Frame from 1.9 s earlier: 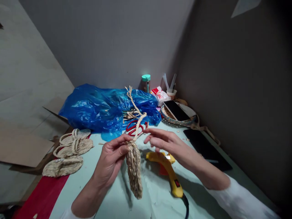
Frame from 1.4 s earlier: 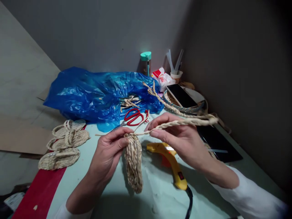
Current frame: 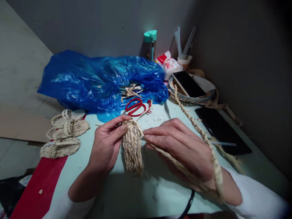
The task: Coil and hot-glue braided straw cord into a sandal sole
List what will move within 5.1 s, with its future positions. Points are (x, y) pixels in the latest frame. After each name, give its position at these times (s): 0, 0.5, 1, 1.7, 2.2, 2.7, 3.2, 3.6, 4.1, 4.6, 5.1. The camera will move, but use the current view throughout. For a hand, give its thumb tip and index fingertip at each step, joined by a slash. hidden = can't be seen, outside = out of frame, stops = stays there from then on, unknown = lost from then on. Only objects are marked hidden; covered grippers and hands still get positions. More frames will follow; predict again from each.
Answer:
coiled straw sole with braided cord tail: (133, 148) (131, 148) (132, 148) (132, 141) (138, 134) (142, 141) (154, 157) (164, 181) (163, 193) (145, 146) (149, 146)
yellow hot glue gun: (182, 159) (182, 159) (182, 159) (182, 159) (182, 159) (182, 159) (182, 159) (182, 159) (182, 159) (182, 159) (177, 149)
left hand: (133, 124)/(130, 118) (131, 123)/(128, 118) (131, 122)/(128, 117) (124, 117)/(122, 114) (113, 110)/(121, 110) (133, 127)/(134, 113) (143, 139)/(141, 128) (151, 153)/(149, 142) (149, 155)/(146, 144) (136, 132)/(130, 120) (135, 132)/(130, 121)
right hand: (152, 146)/(139, 141) (149, 149)/(138, 141) (144, 149)/(138, 141) (140, 146)/(136, 124) (146, 139)/(141, 117) (151, 141)/(141, 123) (158, 136)/(150, 135) (165, 144)/(161, 149) (169, 89)/(172, 101) (129, 78)/(135, 85) (175, 163)/(179, 158)

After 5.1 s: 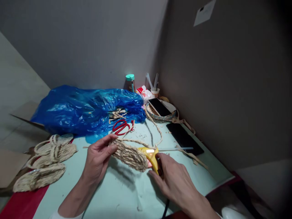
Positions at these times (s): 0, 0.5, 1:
coiled straw sole with braided cord tail: (129, 155) (118, 142) (121, 146)
yellow hot glue gun: (151, 157) (163, 159) (176, 155)
left hand: (118, 144)/(115, 138) (107, 136)/(103, 131) (109, 138)/(106, 132)
right hand: (153, 171)/(157, 167) (168, 166)/(167, 160) (171, 172)/(162, 176)

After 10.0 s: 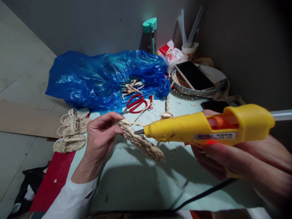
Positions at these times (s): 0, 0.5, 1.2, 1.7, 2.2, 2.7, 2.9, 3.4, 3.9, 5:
coiled straw sole with braided cord tail: (140, 142) (140, 142) (138, 136) (127, 122) (135, 132) (145, 140) (144, 138) (147, 139) stops
yellow hot glue gun: (212, 130) (213, 131) (204, 125) (194, 160) (176, 162) (182, 171) stops
left hand: (126, 127)/(118, 118) (128, 127)/(118, 118) (122, 125)/(115, 118) (112, 116)/(107, 107) (120, 127)/(114, 117) (130, 131)/(126, 121) (133, 130)/(130, 121) (137, 131)/(133, 123) (138, 129)/(134, 122) (149, 150)/(148, 124)
right hand: (197, 145)/(191, 154) (204, 152)/(190, 152) (197, 130)/(186, 158) (188, 153)/(178, 179) (175, 158)/(189, 175) (161, 129)/(149, 115) (161, 138)/(151, 133) (177, 141)/(157, 138) (160, 146)/(156, 144) (151, 150)/(148, 133)

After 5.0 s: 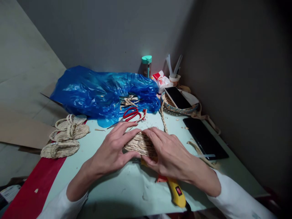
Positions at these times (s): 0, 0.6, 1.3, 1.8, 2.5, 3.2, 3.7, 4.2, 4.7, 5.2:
coiled straw sole with braided cord tail: (141, 144) (141, 145) (148, 152) (151, 158) (124, 126) (127, 129) (125, 132) (127, 129) (131, 134) (144, 121)
left hand: (141, 154)/(142, 131) (142, 155)/(144, 131) (139, 155)/(147, 141) (144, 161)/(151, 144) (124, 143)/(128, 132) (121, 144)/(135, 132) (111, 133)/(138, 134) (112, 127)/(138, 133) (117, 128)/(143, 139) (126, 125)/(137, 128)
right hand: (143, 153)/(142, 139) (145, 154)/(142, 138) (163, 139)/(156, 138) (163, 132)/(158, 131) (153, 122)/(152, 114) (181, 99)/(180, 96) (173, 58)/(182, 51) (149, 74)/(149, 65) (145, 113)/(145, 91) (156, 109)/(164, 89)

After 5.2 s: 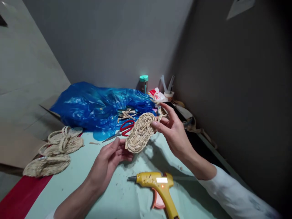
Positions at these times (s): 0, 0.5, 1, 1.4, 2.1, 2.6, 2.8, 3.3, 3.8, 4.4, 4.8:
coiled straw sole with braided cord tail: (141, 133) (142, 132) (140, 133) (140, 133) (145, 128) (145, 139) (144, 140) (144, 143) (145, 144) (140, 152) (136, 158)
left hand: (123, 136)/(134, 141) (131, 143)/(126, 139) (124, 141)/(115, 137) (122, 143)/(114, 138) (116, 136)/(113, 139) (125, 142)/(125, 147) (123, 142)/(122, 153) (122, 142)/(116, 155) (123, 145)/(125, 145) (122, 138)/(116, 154) (134, 148)/(136, 142)
right hand: (152, 121)/(159, 103) (154, 122)/(162, 105) (148, 128)/(157, 111) (146, 129)/(157, 111) (155, 121)/(162, 110) (149, 130)/(154, 114) (147, 134)/(153, 115) (146, 139)/(152, 117) (145, 137)/(151, 117) (144, 134)/(147, 121) (142, 139)/(142, 124)

